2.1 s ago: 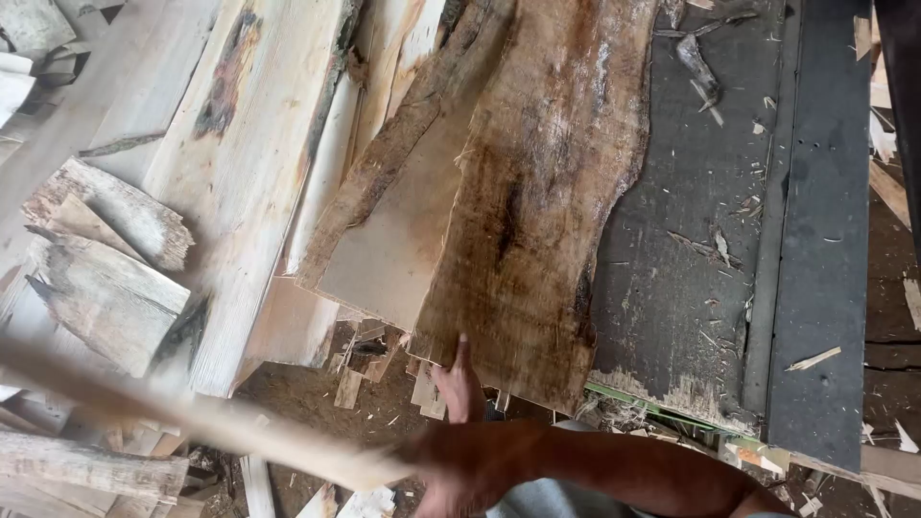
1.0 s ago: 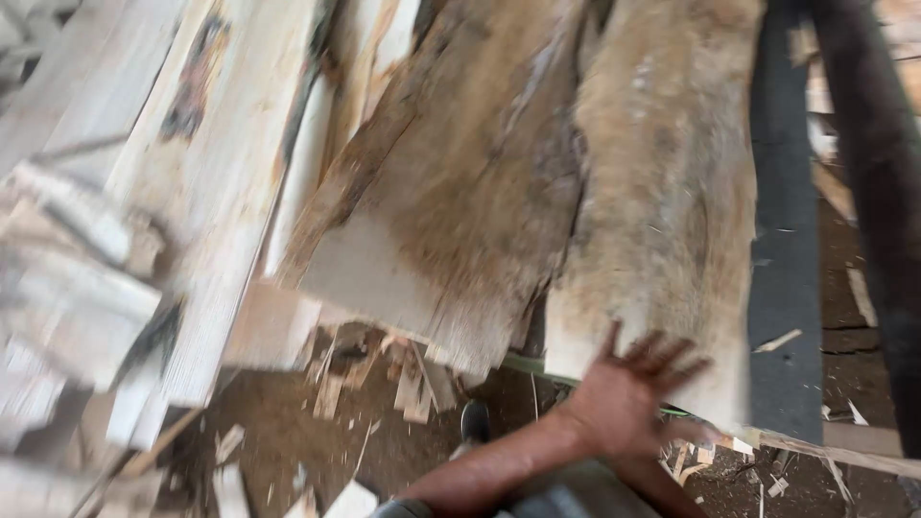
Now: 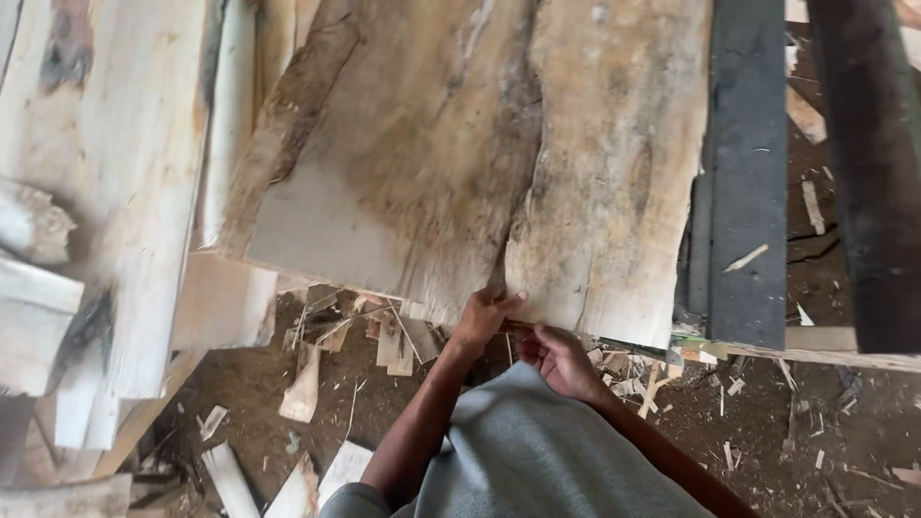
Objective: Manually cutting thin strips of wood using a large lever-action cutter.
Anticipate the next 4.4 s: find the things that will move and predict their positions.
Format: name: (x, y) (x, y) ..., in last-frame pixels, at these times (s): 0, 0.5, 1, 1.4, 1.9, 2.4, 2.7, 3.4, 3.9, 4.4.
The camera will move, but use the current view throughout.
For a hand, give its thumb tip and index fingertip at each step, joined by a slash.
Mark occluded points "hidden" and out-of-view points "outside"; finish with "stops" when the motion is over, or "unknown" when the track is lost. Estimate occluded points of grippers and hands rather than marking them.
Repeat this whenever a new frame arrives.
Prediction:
wavy-edged wood veneer sheet: (612, 158) (612, 149) (587, 151) (597, 147) (642, 160) (629, 166) (631, 181) (632, 179) (626, 180) (637, 153)
green cutter lever with black handle: (871, 158) (871, 158) (871, 158) (871, 158) (877, 184) outside (902, 171) (882, 176) (819, 187) (830, 192)
left hand: (519, 290)/(515, 300) (516, 299)/(524, 302) (498, 320)/(497, 319) (493, 336)/(503, 339) (514, 324)/(542, 322) (521, 341)/(524, 341) (543, 329)/(557, 341) (562, 332)/(560, 343) (551, 342)/(547, 344) (569, 269)/(571, 266)
right hand: (545, 323)/(530, 327) (669, 346)/(666, 338) (633, 303)/(659, 285) (610, 365)/(598, 350) (789, 399)/(735, 374) (802, 405)/(782, 375) (806, 407)/(792, 378) (817, 412)/(794, 389) (733, 407)/(734, 392) (747, 407)/(755, 397)

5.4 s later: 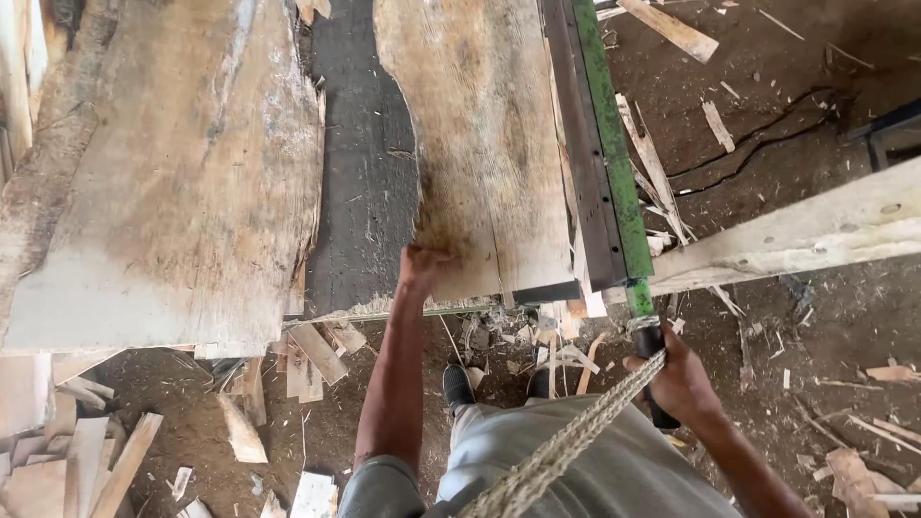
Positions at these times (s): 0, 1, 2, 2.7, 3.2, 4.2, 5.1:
wavy-edged wood veneer sheet: (478, 129) (467, 144) (467, 121) (472, 145) (466, 140) (473, 133) (451, 90)
green cutter lever with black handle: (602, 144) (608, 138) (608, 138) (608, 138) (576, 105) (611, 94) (666, 88)
thin tapered brown wood offcut: hidden hidden (631, 170) (630, 142) stops
left hand: (440, 255)/(451, 250) (439, 267)/(436, 267) (420, 280)/(412, 265) (421, 331)/(433, 323) (436, 357)/(437, 324) (440, 347)/(431, 320) (430, 320)/(416, 312)
right hand: (624, 362)/(638, 338) (592, 275)/(598, 268) (592, 331)/(578, 326) (549, 339)/(558, 316) (641, 371)/(630, 341) (614, 375)/(622, 317) (620, 384)/(637, 318)

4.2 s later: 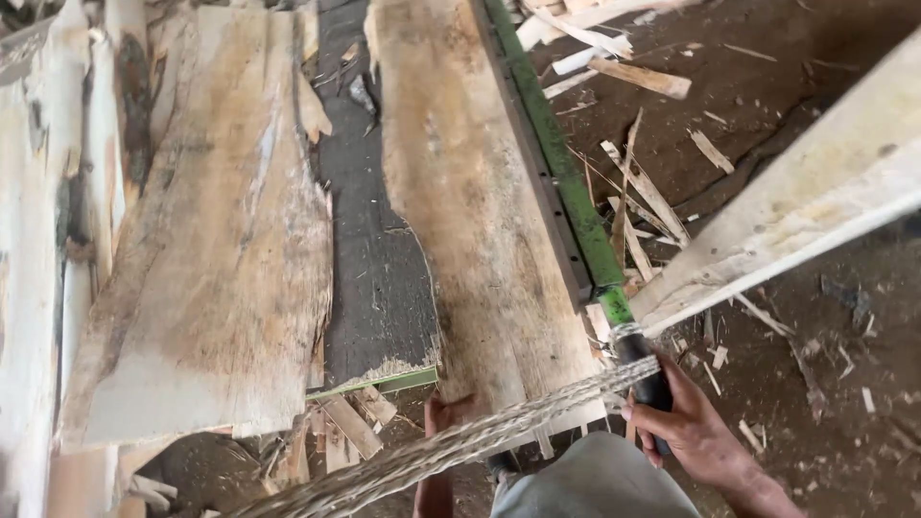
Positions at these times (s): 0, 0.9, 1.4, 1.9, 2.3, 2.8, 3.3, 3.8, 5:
wavy-edged wood veneer sheet: (468, 209) (458, 176) (447, 185) (447, 186) (474, 209) (496, 220) (486, 201) (483, 168) (475, 192)
green cutter lever with black handle: (547, 158) (601, 142) (571, 144) (562, 157) (563, 168) (547, 172) (538, 173) (584, 174) (547, 179)
left hand: (465, 402)/(460, 379) (471, 383)/(458, 377) (466, 383)/(459, 383) (476, 389)/(469, 396) (490, 379)/(484, 376) (511, 378)/(509, 372) (504, 351)/(495, 343) (488, 321)/(471, 308) (755, 344)/(759, 335)
right hand: (621, 406)/(628, 349) (634, 416)/(646, 348) (614, 407)/(630, 363) (611, 417)/(631, 375) (617, 409)/(634, 370) (645, 406)/(664, 374) (631, 408)/(651, 370) (642, 425)/(659, 392) (664, 407)/(678, 406)

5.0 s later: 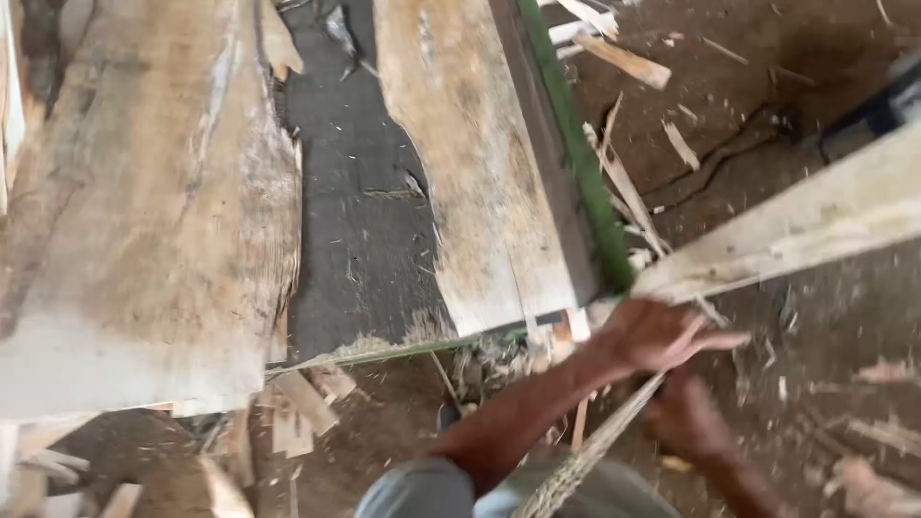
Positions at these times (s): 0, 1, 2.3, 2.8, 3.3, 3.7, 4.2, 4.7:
wavy-edged wood veneer sheet: (468, 151) (473, 135) (480, 182) (461, 169) (441, 155) (443, 161) (466, 149) hidden
green cutter lever with black handle: (561, 151) (555, 131) (557, 122) (566, 112) (585, 97) (599, 117) (575, 118) (549, 121)
left hand: (722, 346)/(727, 338) (482, 294)/(426, 274) (471, 377)/(472, 369) unknown
right hand: (632, 398)/(643, 398) (607, 388)/(611, 364) (617, 383)/(615, 366) (587, 387)/(595, 344) (586, 394)/(585, 346) (598, 397)/(605, 351) (589, 391)/(600, 358) (587, 390)/(596, 362)

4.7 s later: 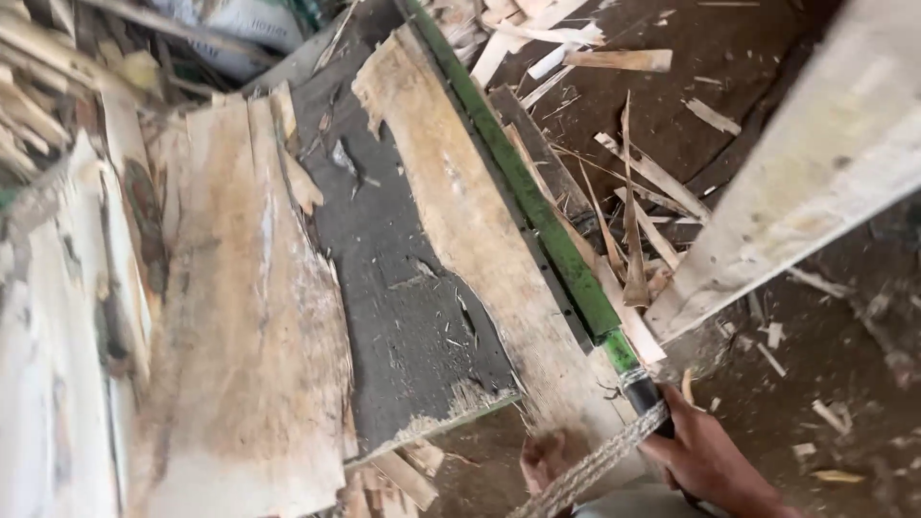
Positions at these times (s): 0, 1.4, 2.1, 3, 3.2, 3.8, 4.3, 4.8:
wavy-edged wood veneer sheet: hidden (468, 180) (477, 185) (477, 185) (477, 192) (477, 194) (458, 210) (456, 202)
green cutter lever with black handle: (511, 187) (540, 187) (554, 180) (507, 193) (504, 194) (502, 205) (512, 196) (510, 192)
right hand: (637, 433)/(645, 397) (675, 447)/(684, 405) (674, 438)/(686, 404) (664, 429)/(665, 396) (653, 427)/(661, 404) (643, 423)/(651, 412) (649, 417)/(656, 392) (644, 418)/(651, 394)

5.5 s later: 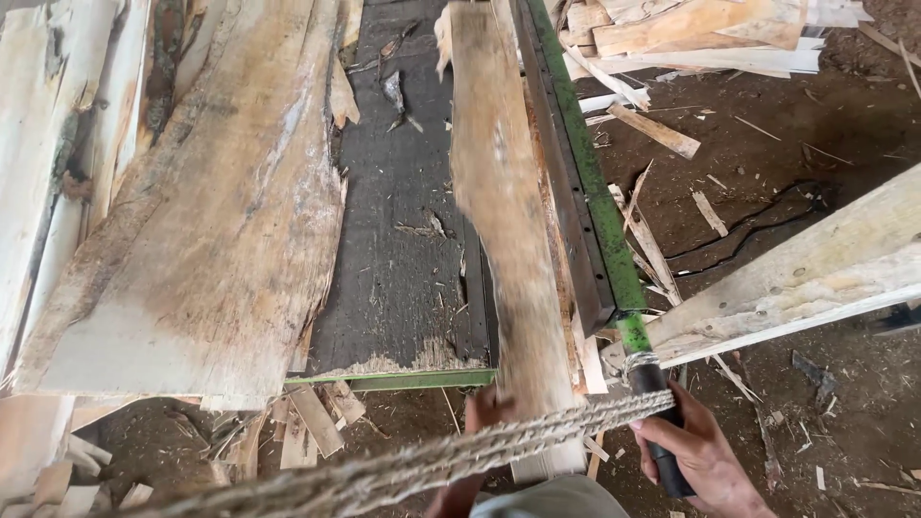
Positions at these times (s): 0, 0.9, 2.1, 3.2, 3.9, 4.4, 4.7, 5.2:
wavy-edged wood veneer sheet: (504, 223) (503, 236) (463, 201) (538, 236) (513, 177) (485, 154) (482, 150) (513, 178)
green cutter lever with black handle: (580, 173) (584, 177) (594, 168) (597, 208) (594, 200) (606, 191) (611, 181) (597, 200)
left hand: (507, 396)/(502, 403) (491, 444)/(496, 433) (522, 404)/(522, 406) (548, 411)/(531, 409) (521, 311)/(517, 318) (519, 306)/(504, 296) (532, 306)/(509, 292) (534, 301)/(519, 297)
right hand: (640, 418)/(635, 397) (625, 427)/(625, 406) (622, 439)/(619, 403) (630, 440)/(642, 412) (627, 461)/(645, 421) (623, 457)/(636, 430) (641, 453)/(652, 427) (631, 452)/(647, 421)

